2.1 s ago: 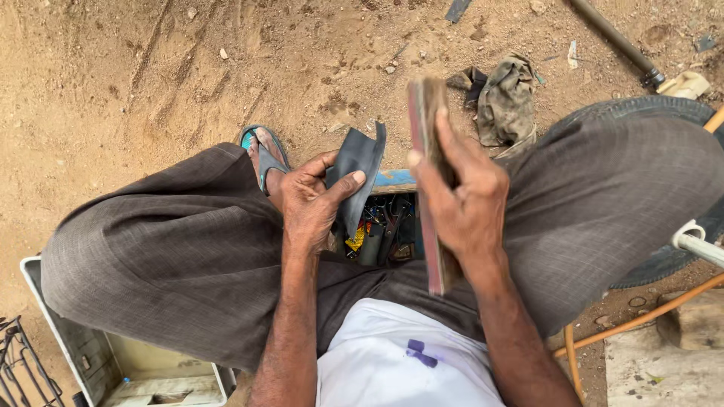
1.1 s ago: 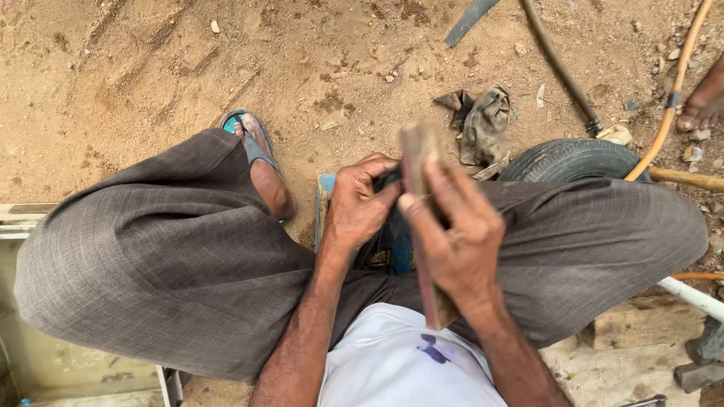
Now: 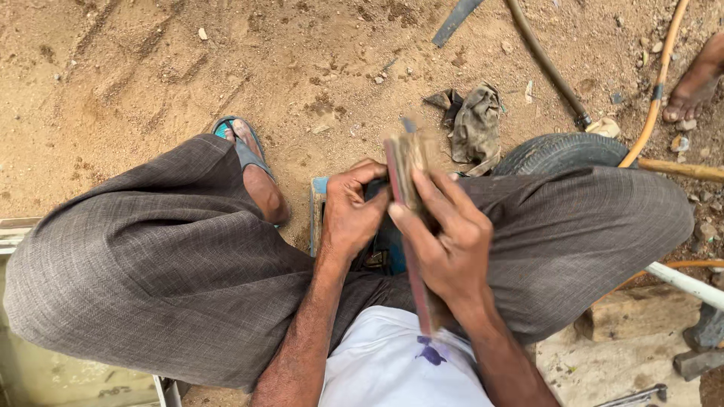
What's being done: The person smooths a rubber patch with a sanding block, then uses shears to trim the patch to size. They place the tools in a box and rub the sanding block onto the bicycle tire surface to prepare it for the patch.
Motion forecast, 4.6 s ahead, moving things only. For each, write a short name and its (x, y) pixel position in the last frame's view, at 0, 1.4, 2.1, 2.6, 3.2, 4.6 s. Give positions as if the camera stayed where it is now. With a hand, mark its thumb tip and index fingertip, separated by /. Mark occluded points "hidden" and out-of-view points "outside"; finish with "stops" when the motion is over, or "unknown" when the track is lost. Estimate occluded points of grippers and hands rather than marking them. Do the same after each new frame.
wooden sanding block with red sandpaper: (416, 230) (421, 174) (442, 203) (450, 209) (453, 104) (444, 102)
dark grey rubber patch: (381, 190) (396, 214) (402, 196) (400, 196) (409, 228) (405, 208)
left hand: (398, 187)/(402, 174) (395, 205)/(407, 189) (396, 192)/(405, 176) (396, 186)/(394, 158) (406, 215)/(413, 199) (399, 199)/(400, 188)
right hand: (413, 203)/(435, 164) (417, 133)/(432, 120) (438, 152)/(462, 122) (457, 166)/(478, 137) (456, 63)/(465, 59) (437, 66)/(457, 50)

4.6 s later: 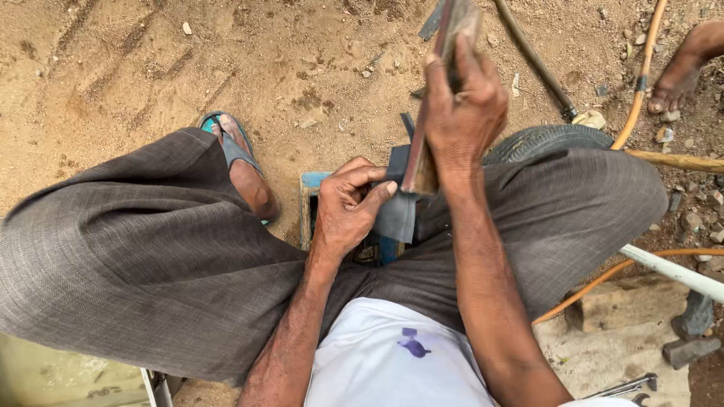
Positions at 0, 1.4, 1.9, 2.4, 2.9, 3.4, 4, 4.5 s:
wooden sanding block with red sandpaper: (434, 93) (446, 151) (482, 127) (422, 122) (456, 96) (465, 91) (400, 208) (407, 177)
dark grey rubber patch: (397, 198) (397, 192) (394, 184) (395, 208) (404, 200) (399, 194) (373, 197) (383, 211)
left hand: (392, 188)/(393, 178) (392, 187)/(393, 168) (390, 179)/(390, 162) (396, 198)/(394, 194) (400, 194)/(405, 186) (392, 191)/(397, 187) (385, 180)/(388, 176) (388, 194)/(398, 183)
right hand: (427, 56)/(447, 41) (442, 107)/(461, 84) (489, 101)/(502, 81) (419, 78)/(433, 76) (458, 65)/(478, 46) (462, 69)/(473, 58) (393, 158)/(413, 124) (395, 143)/(417, 114)

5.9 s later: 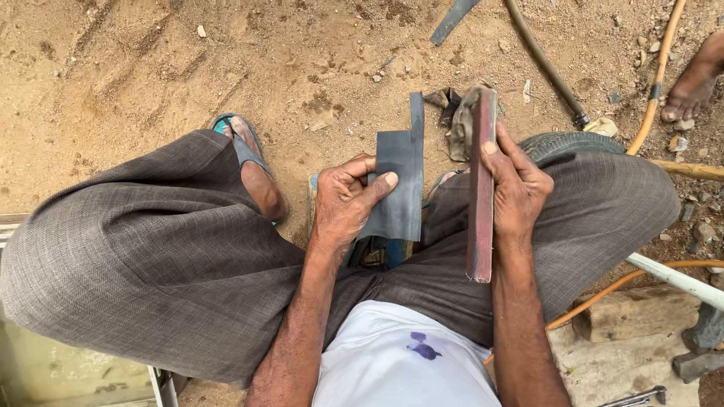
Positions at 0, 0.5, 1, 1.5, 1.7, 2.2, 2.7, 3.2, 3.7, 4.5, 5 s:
wooden sanding block with red sandpaper: (483, 185) (461, 105) (487, 113) (475, 140) (423, 188) (440, 153) (459, 118) (477, 109) (450, 160) (450, 134) (459, 106)
dark grey rubber patch: (398, 184) (404, 200) (411, 201) (406, 198) (397, 209) (406, 222) (410, 228) (415, 228) (369, 225) (386, 207) (382, 177)
left hand: (394, 179)/(397, 164) (400, 198)/(402, 194) (409, 200)/(414, 192) (405, 196)/(407, 188) (408, 204)/(415, 191) (410, 217)/(407, 207) (412, 224)/(407, 213) (415, 226)/(412, 215) (368, 217)/(362, 194) (377, 204)/(380, 184) (388, 169)/(388, 150)
right hand: (488, 149)/(503, 125) (459, 66)/(483, 41) (496, 73)/(512, 55) (474, 97)/(486, 81) (416, 158)/(439, 129) (435, 123)/(455, 101) (461, 90)/(475, 79) (476, 79)/(483, 81) (447, 136)/(467, 105) (444, 104)/(453, 92) (471, 66)/(495, 49)

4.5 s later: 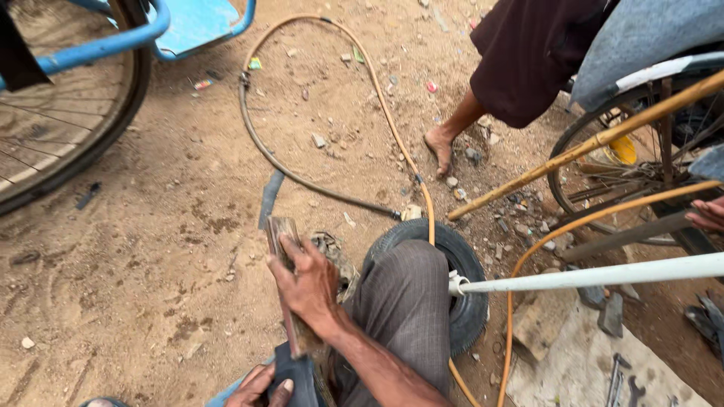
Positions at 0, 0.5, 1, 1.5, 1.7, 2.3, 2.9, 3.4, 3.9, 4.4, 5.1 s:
wooden sanding block with red sandpaper: (290, 287) (290, 263) (284, 352) outside outside outside outside (345, 299) (284, 280) (263, 312) (272, 302)
dark grey rubber patch: (294, 375) (268, 353) (176, 369) (187, 352) (178, 356) (204, 347) (216, 362) (225, 359) (238, 365) (234, 359) (233, 355)
left hand: (284, 378)/(278, 358) (269, 342)/(260, 327) (173, 374)/(146, 366) (186, 362)/(174, 353) (180, 365)/(156, 362) (204, 354)/(188, 351) (208, 365)/(194, 341) (220, 358)/(210, 336) (230, 363)/(223, 338) (229, 355)/(228, 343) (228, 354)/(222, 336)
right hand: (270, 272)/(274, 259) (279, 236)/(291, 217) (254, 343)/(251, 325) outside/(279, 405) outside (291, 394)/(266, 392) outside (348, 295)/(343, 301) (308, 270)/(271, 276) (267, 282)/(223, 288) (279, 289)/(253, 276)

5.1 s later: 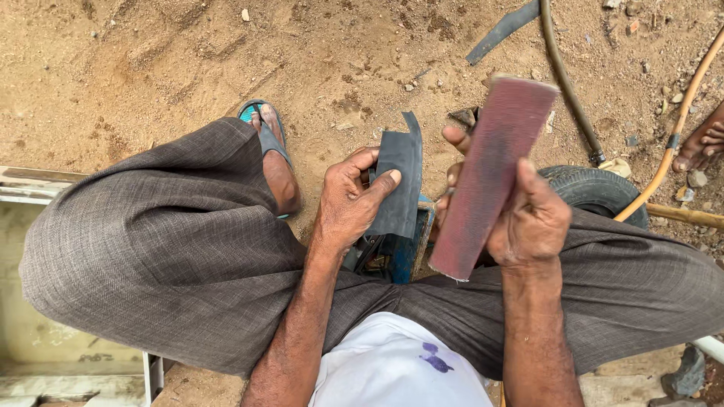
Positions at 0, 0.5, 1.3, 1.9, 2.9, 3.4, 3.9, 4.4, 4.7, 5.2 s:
wooden sanding block with red sandpaper: (491, 177) (432, 165) (441, 201) (489, 141) (449, 187) (485, 153) (430, 204) (397, 235) (382, 249) (382, 249)
dark grey rubber patch: (397, 182) (401, 226) (400, 227) (417, 231) (408, 263) (419, 257) (394, 197) (350, 149) (362, 148) (360, 147)
large metal shears: hidden hidden hidden hidden hidden hidden hidden (378, 233) (387, 232) (405, 230)
left hand: (396, 178)/(399, 157) (414, 197)/(421, 187) (412, 207)/(418, 194) (416, 229)/(427, 200) (421, 243)/(441, 217) (423, 243)/(436, 212) (385, 197)/(385, 170) (327, 139)/(311, 138) (345, 147)/(319, 116) (346, 149)/(319, 117)
right hand: (515, 173)/(484, 131) (428, 116)/(464, 71) (435, 140)/(466, 90) (505, 90)/(508, 91) (445, 151)/(466, 126) (477, 121)/(498, 109) unknown

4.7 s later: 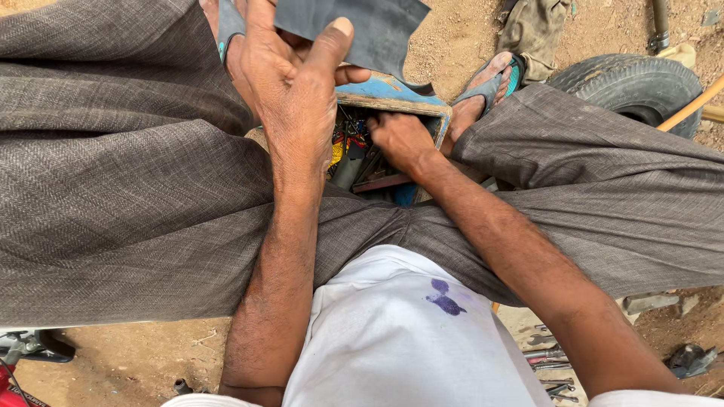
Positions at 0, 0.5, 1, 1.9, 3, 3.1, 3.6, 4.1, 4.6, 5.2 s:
dark grey rubber patch: (364, 28) (361, 27) (368, 43) (342, 95) outside outside outside outside outside outside
large metal shears: (391, 143) (415, 142) (448, 141) (396, 122) (583, 54) (591, 33) (406, 109) (371, 156) (388, 187) (592, 40)
left hand: (339, 25)/outside (340, 30)/outside (345, 36)/outside outside/(314, 18) outside outside outside outside outside outside
right hand: (377, 132)/(372, 121) (391, 151)/(393, 153) (510, 136)/(510, 129) (428, 148)/(458, 107) (542, 152)/(525, 78) (563, 126)/(531, 58) (411, 166)/(427, 157) (413, 224)/(410, 212) (422, 247)/(383, 248) (450, 123)/(466, 101)

